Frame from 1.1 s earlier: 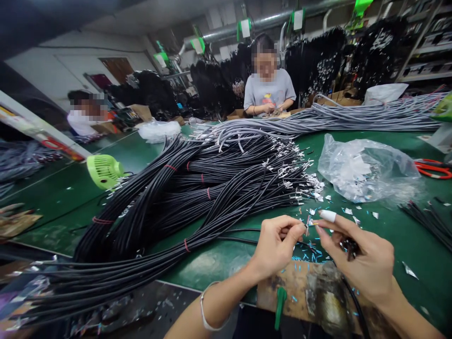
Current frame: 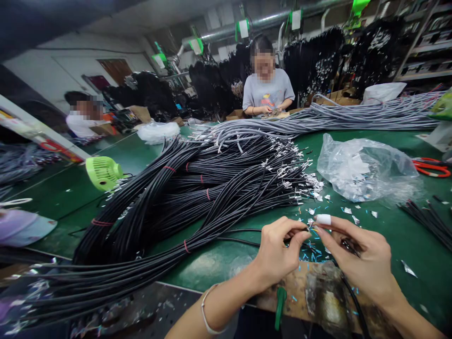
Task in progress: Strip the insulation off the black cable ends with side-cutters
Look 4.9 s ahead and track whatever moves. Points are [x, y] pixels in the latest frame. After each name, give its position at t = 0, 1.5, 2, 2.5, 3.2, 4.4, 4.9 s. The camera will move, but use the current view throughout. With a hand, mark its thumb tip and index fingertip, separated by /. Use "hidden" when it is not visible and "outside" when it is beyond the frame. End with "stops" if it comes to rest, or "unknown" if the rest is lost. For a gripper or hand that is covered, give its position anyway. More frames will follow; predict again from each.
side-cutters: [350, 246] [338, 241] [341, 240] [339, 243] [336, 227] [346, 229] [344, 226]
black cable: [247, 240] [240, 239] [238, 237] [228, 246] [241, 239] [242, 242] [244, 243]
left hand: [306, 233]/[309, 229] [303, 232]/[301, 226] [299, 228]/[296, 227] [296, 222]/[295, 246] [304, 231]/[306, 235] [302, 228]/[303, 238] [308, 234]/[305, 243]
right hand: [319, 231]/[317, 219] [312, 230]/[300, 227] [318, 228]/[310, 222] [318, 234]/[309, 227] [314, 233]/[316, 233] [317, 225]/[318, 229] [317, 224]/[319, 227]

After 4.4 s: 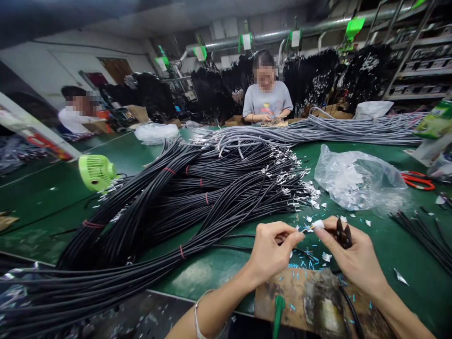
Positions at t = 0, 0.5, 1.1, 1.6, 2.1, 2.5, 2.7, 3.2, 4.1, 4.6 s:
side-cutters: [343, 235] [341, 233] [342, 231] [334, 236] [348, 242] [346, 238] [346, 240] [342, 235] [336, 249] [335, 256]
left hand: [302, 234]/[302, 244] [308, 240]/[304, 249] [305, 234]/[299, 243] [306, 236]/[295, 242] [309, 241]/[299, 243] [307, 239]/[307, 233] [310, 241]/[309, 238] [311, 240]/[309, 229] [302, 232]/[304, 233] [305, 232]/[306, 234]
right hand: [316, 231]/[317, 236] [316, 231]/[318, 233] [313, 228]/[315, 215] [308, 234]/[306, 220] [316, 235]/[314, 221] [318, 231]/[317, 213] [315, 234]/[313, 214] [313, 233]/[314, 217] [309, 241]/[308, 223] [325, 247]/[315, 226]

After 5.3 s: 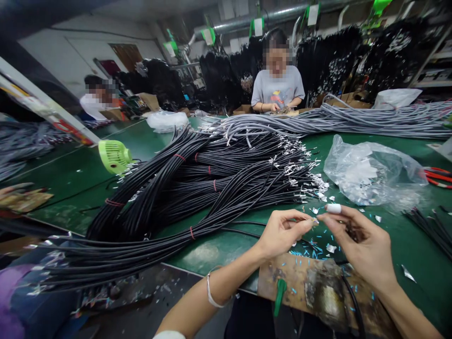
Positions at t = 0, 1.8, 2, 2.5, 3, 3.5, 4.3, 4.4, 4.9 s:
side-cutters: [353, 232] hidden hidden [358, 216] [357, 230] [359, 231] [350, 233] stops
black cable: [250, 234] [278, 257] [278, 257] hidden hidden hidden hidden hidden hidden
black cable: hidden [253, 227] [262, 228] [249, 229] [258, 229] [260, 229] [256, 230] stops
left hand: [316, 223]/[316, 226] [245, 228]/[243, 229] [260, 228]/[256, 227] [317, 213]/[319, 208] [318, 218]/[323, 213] [320, 224]/[325, 222] [316, 218]/[316, 216] stops

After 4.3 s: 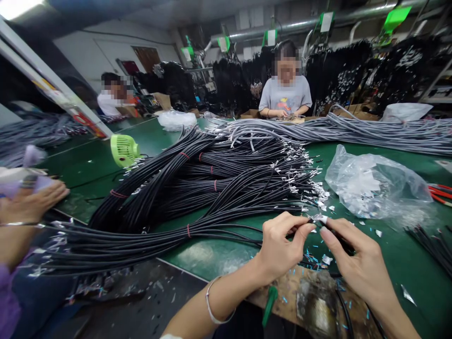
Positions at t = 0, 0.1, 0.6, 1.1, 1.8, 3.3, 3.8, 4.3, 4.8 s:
side-cutters: [345, 244] [345, 244] [347, 246] [354, 239] [346, 250] [348, 232] [357, 242] [347, 249] [344, 241]
left hand: [312, 226]/[312, 224] [313, 227]/[312, 225] [312, 227]/[314, 226] [315, 228]/[315, 230] [325, 254]/[309, 271] [314, 239]/[331, 237] [311, 235]/[318, 223] [309, 230]/[315, 229] [308, 227]/[313, 226]
right hand: [323, 233]/[318, 224] [323, 234]/[317, 228] [323, 234]/[318, 230] [328, 232]/[329, 227] [327, 244]/[319, 248] [323, 232]/[319, 232] [324, 234]/[324, 238] [322, 238]/[321, 239] [327, 234]/[321, 219]

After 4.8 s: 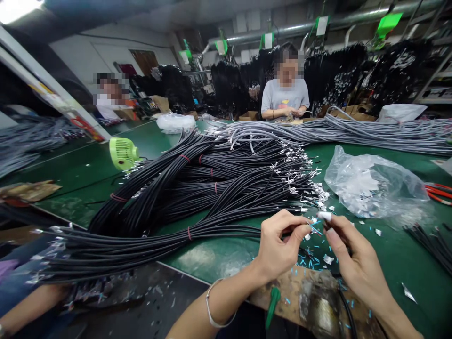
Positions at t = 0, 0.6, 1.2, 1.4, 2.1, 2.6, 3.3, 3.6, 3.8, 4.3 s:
side-cutters: [344, 240] [344, 248] [348, 248] [348, 248] [355, 242] [341, 229] [358, 239] [348, 237] [345, 236] [353, 238]
left hand: [309, 227]/[313, 225] [309, 229]/[313, 226] [310, 232]/[310, 225] [305, 228]/[309, 228] [315, 238]/[315, 243] [311, 229]/[314, 236] [309, 227]/[312, 244] [313, 230]/[313, 240] [315, 233]/[314, 239] [318, 236]/[315, 238]
right hand: [327, 233]/[321, 219] [322, 237]/[311, 227] [326, 236]/[318, 228] [327, 236]/[320, 229] [325, 234]/[331, 239] [324, 229]/[323, 233] [330, 232]/[331, 236] [328, 229]/[328, 233] [327, 229]/[327, 234] [331, 230]/[331, 234]

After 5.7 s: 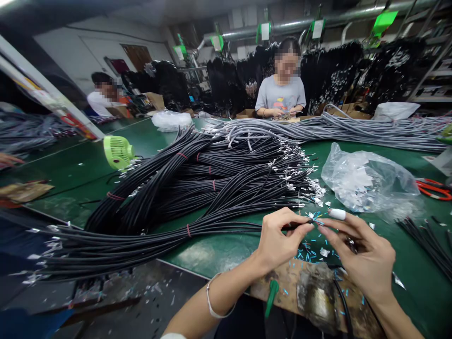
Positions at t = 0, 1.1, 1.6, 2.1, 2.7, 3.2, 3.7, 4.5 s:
side-cutters: [355, 245] [349, 250] [351, 241] [352, 234] [353, 232] [350, 236] [342, 237] [339, 241]
left hand: [312, 225]/[311, 224] [313, 226]/[317, 236] [314, 231]/[316, 235] [313, 228]/[309, 230] [320, 232]/[310, 234] [304, 224]/[310, 226] [303, 223]/[308, 220] [304, 223]/[310, 221]
right hand: [324, 232]/[332, 215] [326, 231]/[326, 217] [325, 229]/[325, 213] [323, 228]/[326, 214] [322, 226]/[323, 214] [321, 227]/[324, 216] [323, 228]/[314, 218] [319, 231]/[308, 221]

